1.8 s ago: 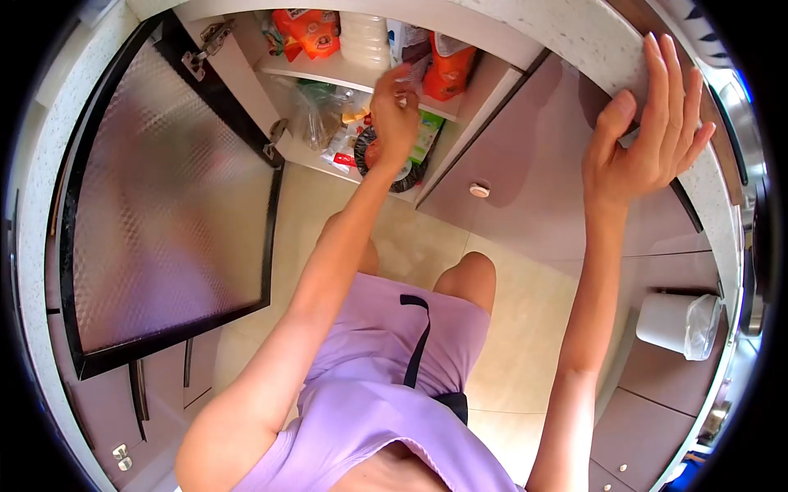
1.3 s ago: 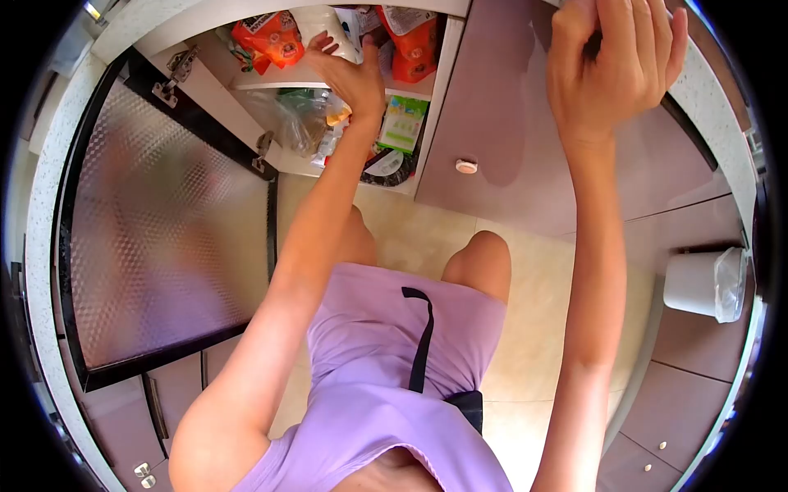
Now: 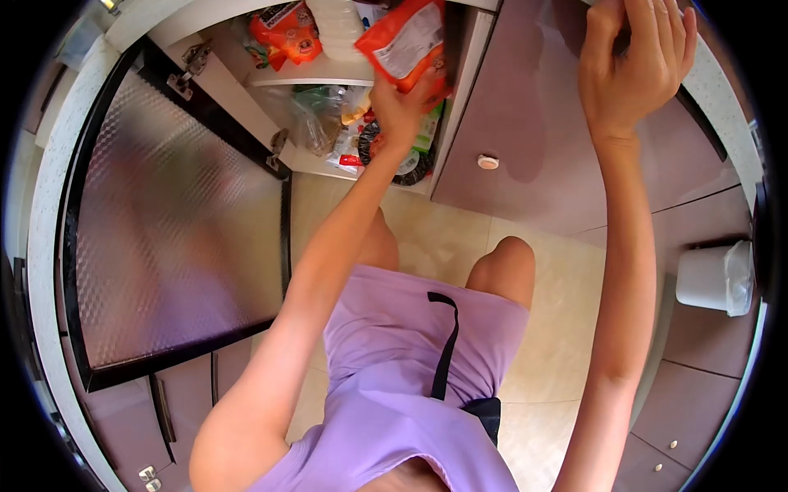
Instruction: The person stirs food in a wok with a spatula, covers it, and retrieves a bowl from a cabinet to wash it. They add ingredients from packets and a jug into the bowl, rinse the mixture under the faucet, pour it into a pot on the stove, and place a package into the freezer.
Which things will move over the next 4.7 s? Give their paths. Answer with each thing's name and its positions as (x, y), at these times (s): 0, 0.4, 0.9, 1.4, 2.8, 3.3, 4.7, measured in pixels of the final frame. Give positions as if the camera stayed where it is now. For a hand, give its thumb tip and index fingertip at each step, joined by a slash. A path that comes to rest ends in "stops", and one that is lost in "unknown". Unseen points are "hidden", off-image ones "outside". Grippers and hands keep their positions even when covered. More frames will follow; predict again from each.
left hand: (433, 72)/(405, 59) (430, 60)/(401, 43) (420, 62)/(393, 35) (258, 25)/(248, 30) unknown

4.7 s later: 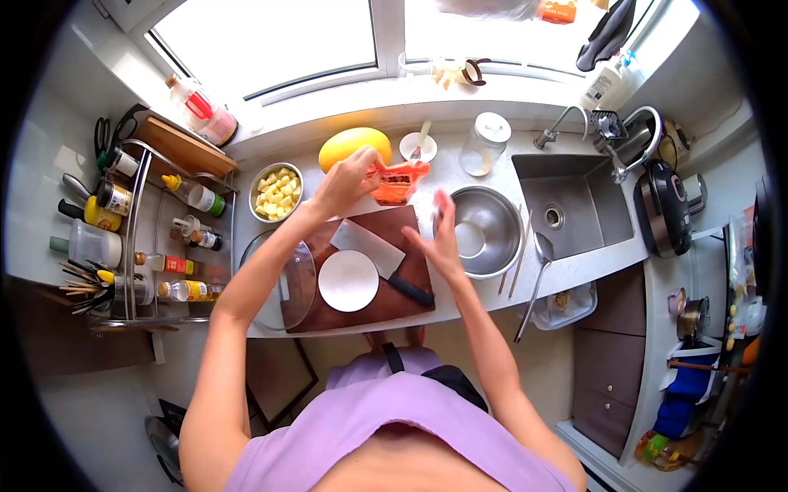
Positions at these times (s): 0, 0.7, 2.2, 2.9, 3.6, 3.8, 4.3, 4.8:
large orange pouch with black lettering: (394, 181) (412, 214) (376, 284) (373, 289) (374, 296) (373, 294) (372, 304) (372, 306)
small red-orange packet: (392, 193) (369, 217) stops
left hand: (379, 175)/(375, 166) (394, 183)/(388, 154) (341, 264)/(343, 259) (378, 298)/(390, 297) (371, 292)/(382, 290) (372, 294)/(380, 289) (358, 293)/(368, 288) (350, 298)/(369, 291)
right hand: (409, 222)/(440, 191) (425, 243)/(428, 219) (397, 292)/(412, 280) (389, 293)/(403, 288) (385, 301)/(400, 296) (384, 301)/(399, 295) (374, 284)/(386, 282) (371, 283)/(377, 284)

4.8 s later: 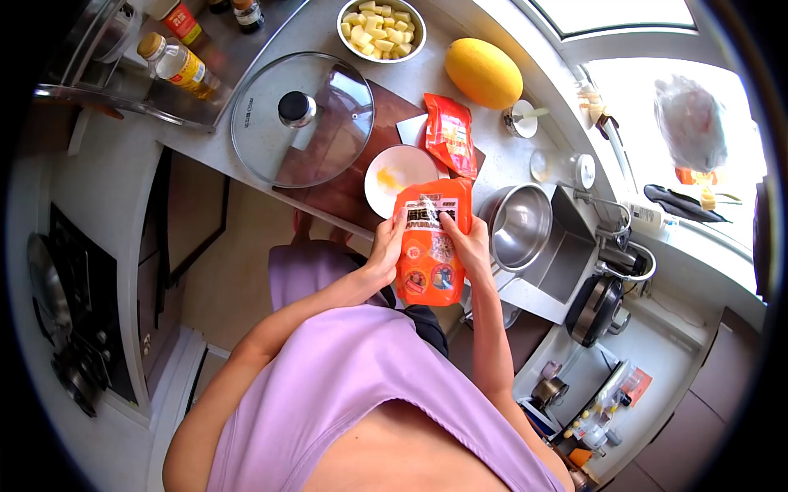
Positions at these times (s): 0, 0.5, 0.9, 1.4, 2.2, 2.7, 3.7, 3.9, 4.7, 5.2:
large orange pouch with black lettering: (432, 240) (433, 237) (434, 237) (429, 240) (429, 236) (426, 237) (432, 244) (432, 242) (432, 236) (491, 291)
left hand: (402, 208)/(419, 212) (409, 211)/(421, 211) (415, 204)/(424, 206) (395, 202)/(412, 206) (402, 200)/(413, 200) (399, 205)/(409, 209) (403, 210)/(407, 219) (402, 207)/(407, 215) (425, 234)/(413, 233) (465, 274)/(468, 271)
right hand: (445, 215)/(441, 215) (444, 216)/(443, 218) (444, 218)/(444, 216) (440, 204)/(440, 203) (429, 205)/(430, 201) (424, 209)/(429, 202) (433, 215)/(435, 209) (433, 213)/(435, 207) (439, 240)/(435, 222) (500, 303)/(499, 303)

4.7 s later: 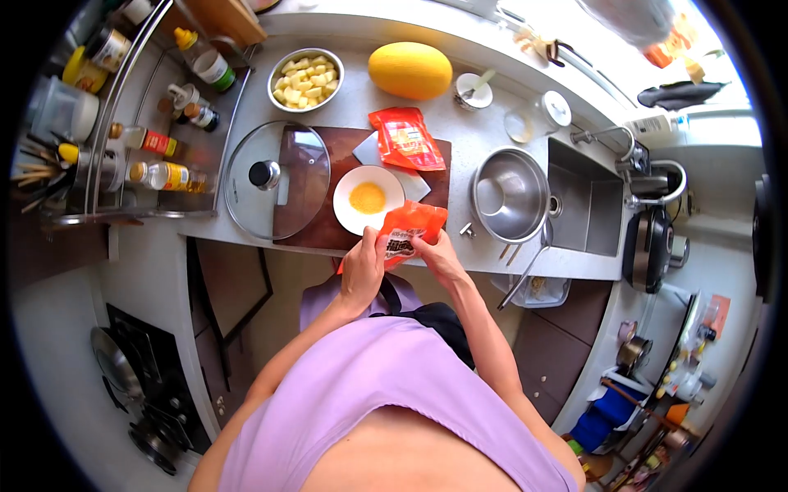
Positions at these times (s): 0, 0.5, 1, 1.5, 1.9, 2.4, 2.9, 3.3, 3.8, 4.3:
large orange pouch with black lettering: (400, 236) (472, 268) (453, 247) (402, 242) (395, 239) (397, 239) (402, 237) stops
left hand: (384, 236)/(376, 239) (434, 260)/(435, 257) (435, 267)/(428, 225) (391, 247)/(398, 236) (382, 243)/(396, 236) (385, 243)/(391, 235) (375, 216)/(389, 216) (379, 221)/(389, 216) (368, 206)/(387, 206) (378, 208)/(392, 205)
right hand: (412, 237)/(409, 223) (489, 278)/(490, 279) (481, 249)/(481, 237) (395, 209)/(405, 183) (385, 209)/(399, 180) (395, 215)/(407, 184) (399, 215)/(410, 180) stops

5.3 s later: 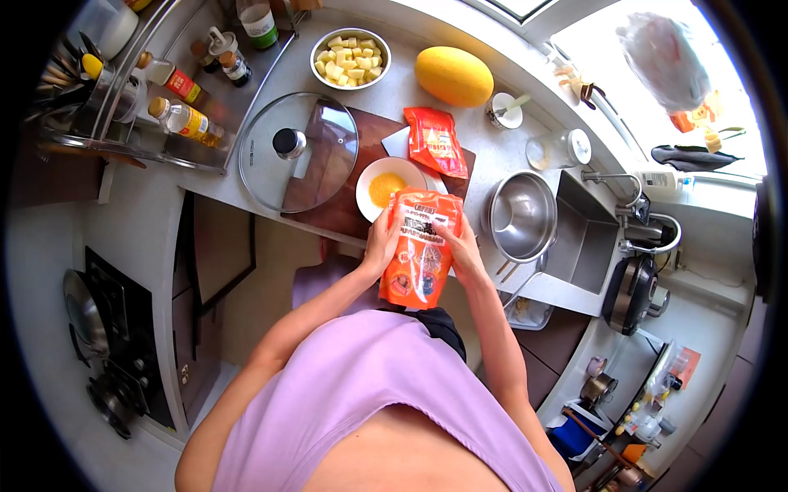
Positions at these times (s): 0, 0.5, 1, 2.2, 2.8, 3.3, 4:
large orange pouch with black lettering: (420, 247) (417, 239) (470, 254) (464, 269) (459, 265) (452, 262) (452, 261)
left hand: (400, 210)/(404, 211) (407, 224)/(396, 210) (441, 250)/(442, 238) (445, 254)/(445, 256) (443, 233)/(437, 237) (447, 242)/(436, 244) (447, 197)/(460, 178)
right hand: (435, 224)/(443, 206) (449, 217)/(425, 208) (500, 264)/(484, 250) (479, 281)/(483, 265) (463, 274)/(470, 258) (459, 274)/(472, 260) (470, 275)/(469, 271)

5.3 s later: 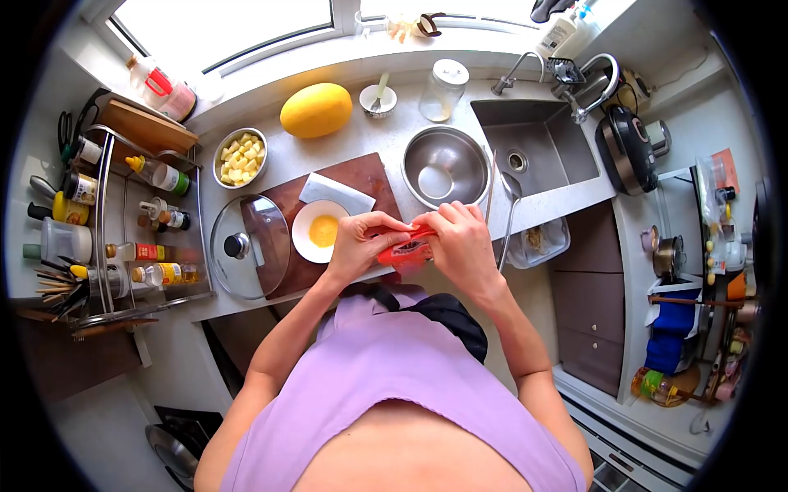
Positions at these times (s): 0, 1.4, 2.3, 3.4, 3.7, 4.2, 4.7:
large orange pouch with black lettering: (406, 248) (400, 267) (389, 261) (333, 341) (300, 369) (291, 318) (276, 301)
small metal clip: hidden (427, 220) (403, 248) (327, 338) (303, 362) (272, 320) (256, 295)
left hand: (402, 239)/(405, 230) (367, 261)/(368, 258) (361, 259)/(369, 250) (309, 352)/(308, 350) (276, 383)/(276, 385) (273, 324)/(271, 322) (290, 310)/(282, 304)
right hand: (433, 233)/(426, 225) (430, 223)/(440, 219) (414, 251)/(424, 238) (351, 369)/(320, 321) (332, 384)/(307, 347) (299, 312)/(294, 306) (283, 290)/(283, 286)

